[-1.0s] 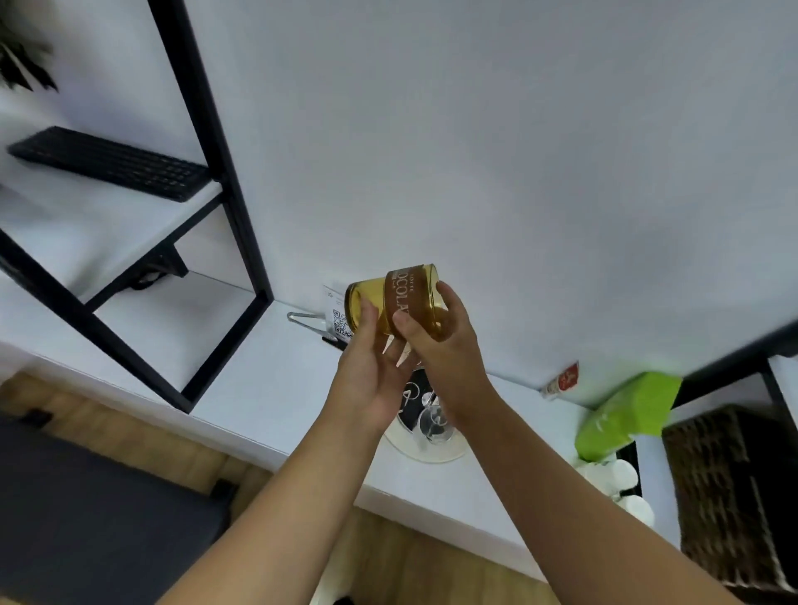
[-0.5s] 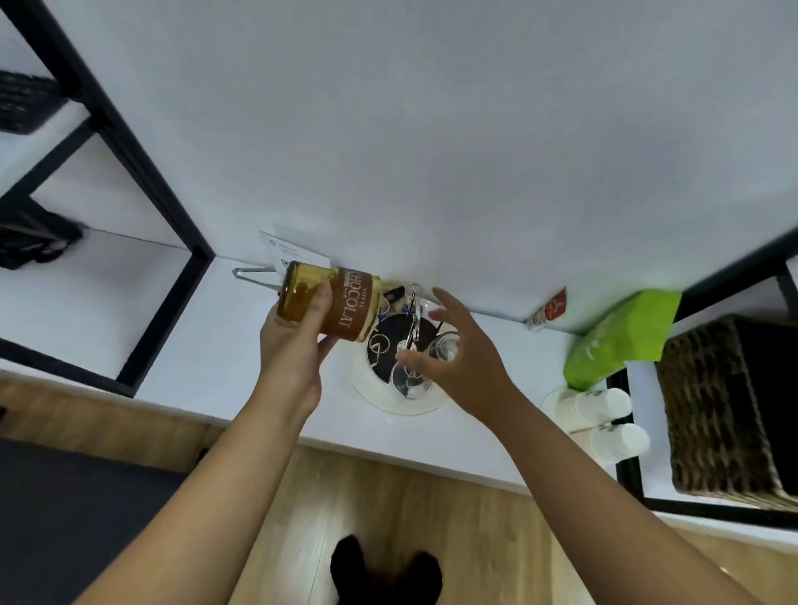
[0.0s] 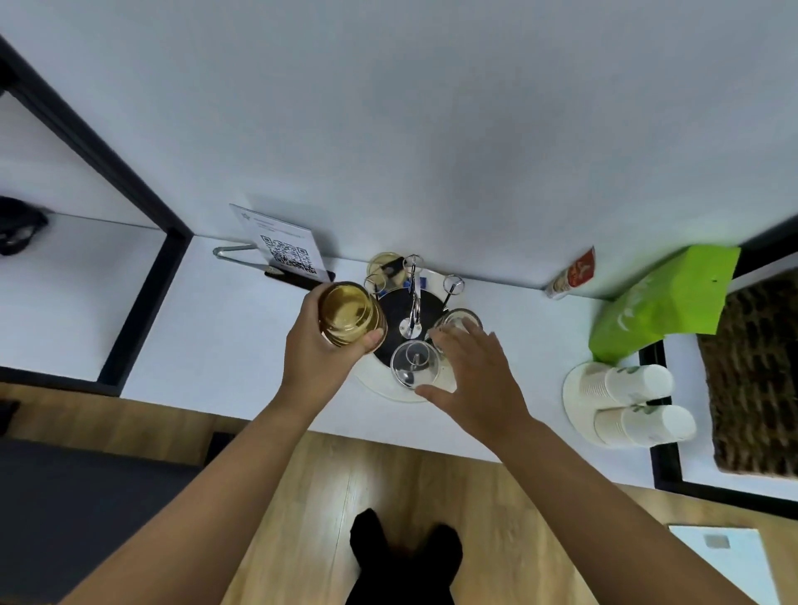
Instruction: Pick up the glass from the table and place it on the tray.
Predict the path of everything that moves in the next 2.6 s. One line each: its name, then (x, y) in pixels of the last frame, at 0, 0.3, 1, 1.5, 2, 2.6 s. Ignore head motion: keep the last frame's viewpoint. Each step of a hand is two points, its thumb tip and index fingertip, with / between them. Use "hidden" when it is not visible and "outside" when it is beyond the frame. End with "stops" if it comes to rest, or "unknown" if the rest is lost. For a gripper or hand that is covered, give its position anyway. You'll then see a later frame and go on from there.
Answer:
amber glass with brown label: (350, 314) (360, 318) (372, 326) (371, 331) stops
left hand: (383, 336)/(343, 288) (389, 338)/(356, 292) (397, 348)/(370, 301) (388, 358)/(370, 309) (389, 362)/(375, 311) (389, 361)/(374, 299)

